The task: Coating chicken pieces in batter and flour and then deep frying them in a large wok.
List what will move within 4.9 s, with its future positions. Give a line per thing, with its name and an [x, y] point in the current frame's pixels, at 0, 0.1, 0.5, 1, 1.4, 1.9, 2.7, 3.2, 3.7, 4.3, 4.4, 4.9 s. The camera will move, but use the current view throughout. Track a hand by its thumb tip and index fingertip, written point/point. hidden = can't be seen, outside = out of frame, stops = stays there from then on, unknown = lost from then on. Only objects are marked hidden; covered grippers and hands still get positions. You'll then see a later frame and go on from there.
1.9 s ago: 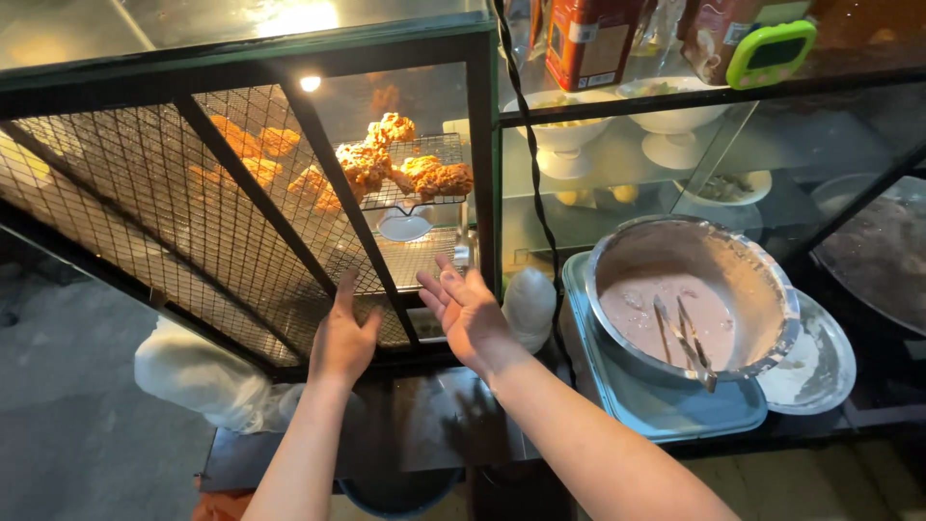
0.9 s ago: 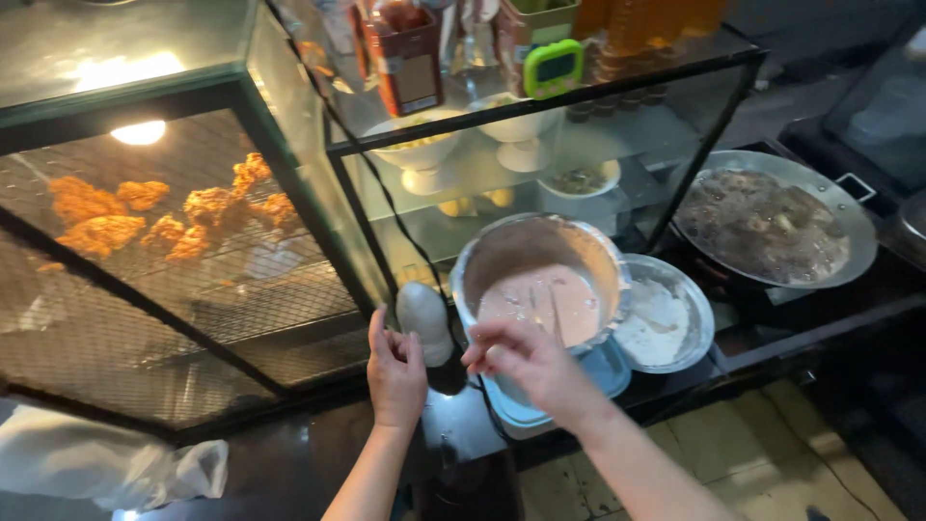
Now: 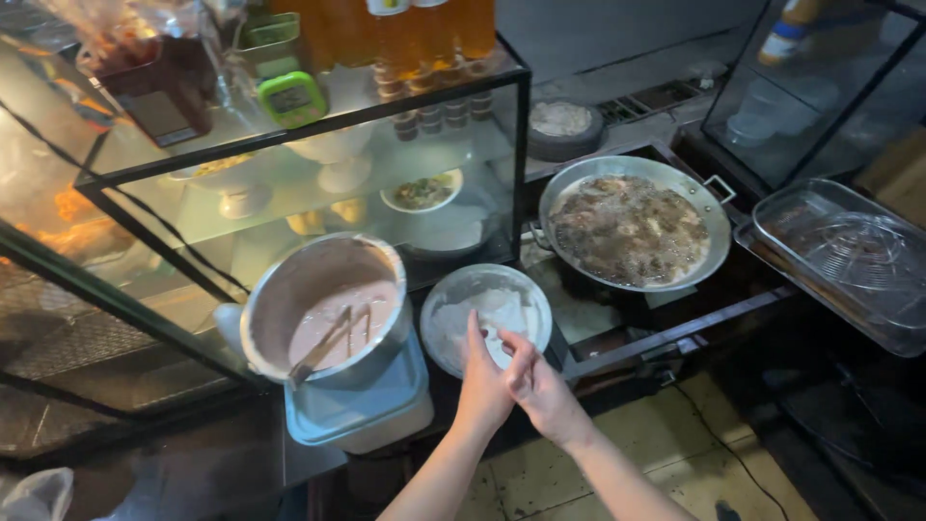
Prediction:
left hand: [529, 353]/[474, 316] [542, 358]/[484, 323] [539, 362]/[485, 346] [503, 378]/[455, 371] [511, 381]/[478, 366] [551, 407]/[536, 413] [663, 389]/[630, 400] [673, 386]/[658, 402] [657, 392]/[634, 411] [600, 396]/[588, 409] [594, 400]/[584, 418] [587, 415]/[570, 440]
right hand: [508, 378]/[505, 337] [513, 386]/[512, 343] [518, 377]/[507, 372] [501, 376]/[472, 395] [488, 406]/[473, 388] [538, 422]/[517, 420] [686, 402]/[644, 414] [712, 401]/[685, 424] [677, 399]/[650, 421] [604, 418]/[584, 427] [594, 433]/[573, 424] [586, 430]/[563, 436]

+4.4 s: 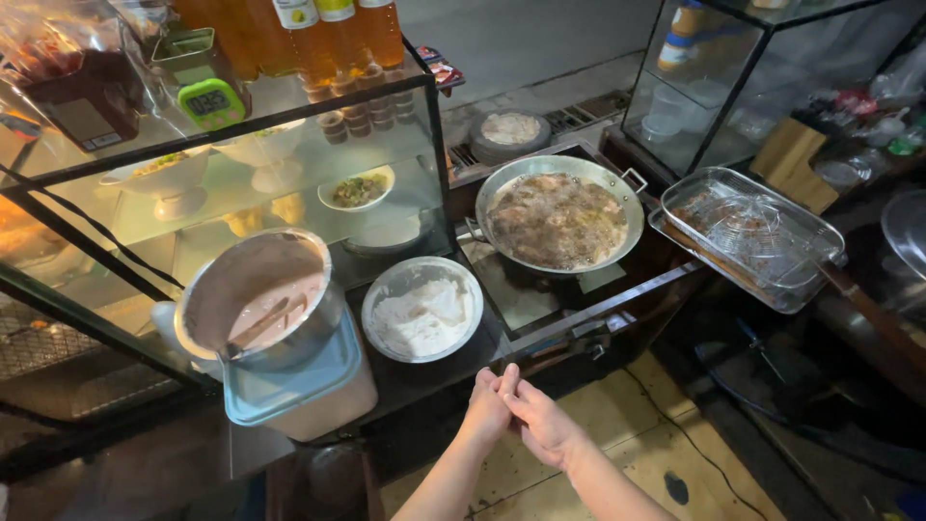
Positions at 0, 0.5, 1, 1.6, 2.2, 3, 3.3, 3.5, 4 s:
left hand: [511, 368]/[504, 387] [504, 382]/[491, 407] [525, 391]/[501, 386] [524, 388]/[532, 372] [538, 369]/[535, 355] unknown
right hand: [507, 395]/[490, 390] [499, 393]/[479, 401] [520, 399]/[503, 410] [606, 370]/[599, 374] [588, 365]/[583, 365] [542, 362]/[542, 361] [522, 358]/[523, 356] [512, 359]/[513, 357] [512, 368]/[514, 365]

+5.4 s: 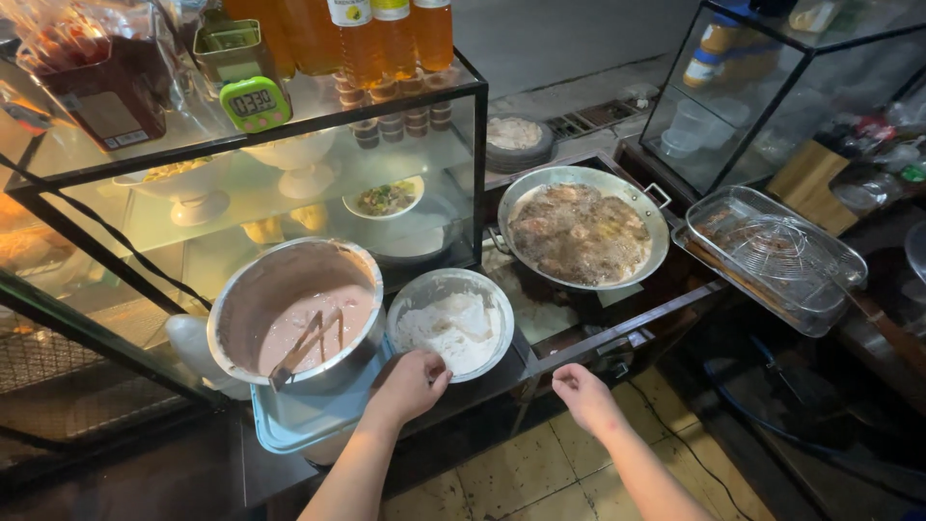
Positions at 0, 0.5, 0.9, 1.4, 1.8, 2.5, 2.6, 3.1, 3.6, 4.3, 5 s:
left hand: [444, 376]/[438, 378] [613, 452]/[593, 450] unknown
right hand: [557, 385]/[556, 380] [584, 356]/[582, 352] [632, 355]/[627, 351] [638, 352]/[631, 342] [619, 335]/[609, 324] [555, 364]/[551, 356] [546, 366]/[543, 353] [560, 378]/[556, 372] [620, 372]/[614, 367] [663, 369]/[655, 368] [632, 381]/[628, 382]

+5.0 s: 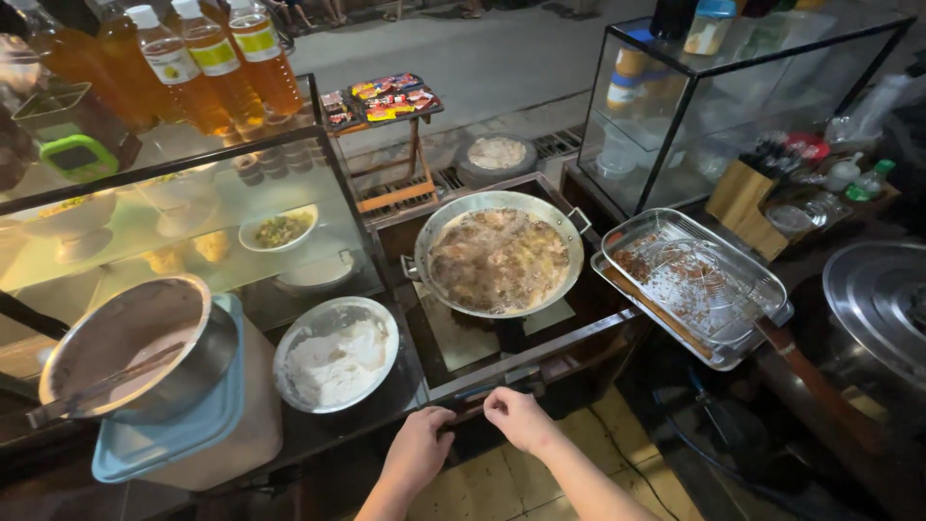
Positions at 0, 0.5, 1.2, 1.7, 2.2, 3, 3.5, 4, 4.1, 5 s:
wooden spatula: [657, 310] [657, 310] [657, 310] [657, 310] [657, 310] [657, 310] [657, 310] [656, 302] [658, 305] [577, 325]
left hand: [446, 440]/[454, 420] [404, 458]/[409, 438] [276, 418]/[276, 407] [276, 419]/[278, 411] [306, 397]/[308, 387] [513, 390]/[508, 374] [502, 393]/[497, 380] [495, 401]/[489, 389] [497, 400]/[490, 391] [442, 412]/[439, 401]
right hand: [490, 412]/[489, 413] [446, 450]/[443, 436] [469, 422]/[468, 414] [480, 422]/[487, 437] [511, 427]/[517, 429] [656, 374]/[661, 364] [679, 361]/[690, 341] [688, 358]/[694, 345] [692, 356]/[694, 355] [605, 376]/[597, 376]

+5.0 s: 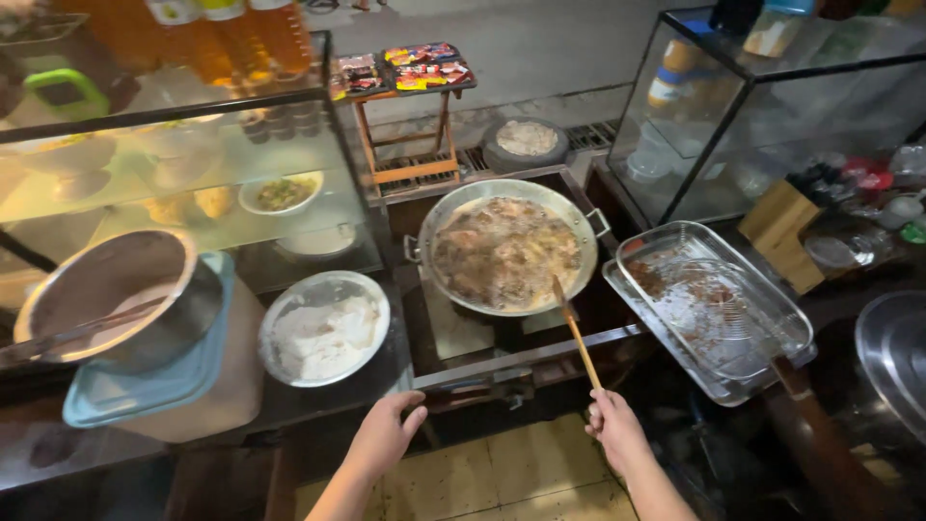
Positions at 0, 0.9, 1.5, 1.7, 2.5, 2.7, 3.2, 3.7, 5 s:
wooden spatula: [577, 337] [472, 356] [500, 344] [500, 337] [517, 305] [521, 303] [511, 305] [490, 305] [472, 303]
left hand: [420, 414]/[419, 400] [243, 381]/[248, 370] [245, 380]/[255, 368] [253, 370]/[261, 359] [409, 320]/[413, 310] [419, 318]/[422, 309] [399, 311]/[406, 329] [386, 307]/[391, 316] [388, 308]/[391, 317]
right hand: [601, 393]/[592, 393] [516, 398]/[509, 402] [533, 374]/[552, 375] [531, 367]/[553, 365] [544, 309]/[547, 316] [542, 306]/[547, 315] [531, 312]/[536, 319] [518, 322]/[522, 326] [498, 330]/[502, 332]

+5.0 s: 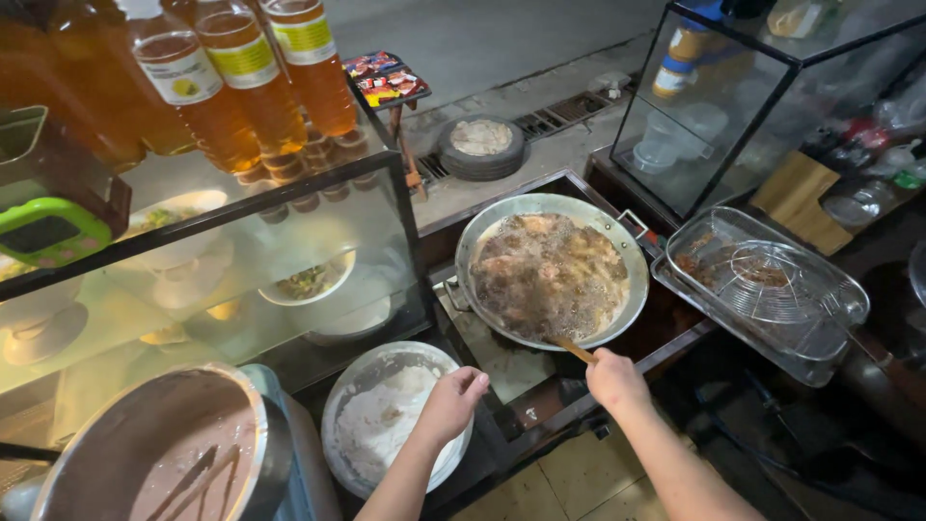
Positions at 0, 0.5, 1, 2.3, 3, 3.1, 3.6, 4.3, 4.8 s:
wooden spatula: [577, 352] [595, 340] [589, 329] [582, 326] [579, 324] [583, 324] [581, 328] [585, 331] [578, 342]
left hand: [483, 379]/[484, 386] [513, 362]/[512, 371] [515, 355]/[514, 362] [506, 364]/[503, 371] [516, 361]/[512, 365] [520, 358]/[516, 365] [519, 355]/[515, 362] [520, 344]/[514, 349] [508, 369]/[501, 373]
right hand: [594, 367]/[594, 367] [604, 363]/[607, 354] [598, 350]/[598, 339] [596, 345]/[596, 339] [597, 336]/[594, 337] [598, 338]/[590, 335] [597, 344]/[594, 341] [598, 340]/[598, 339] [592, 353]/[587, 351]

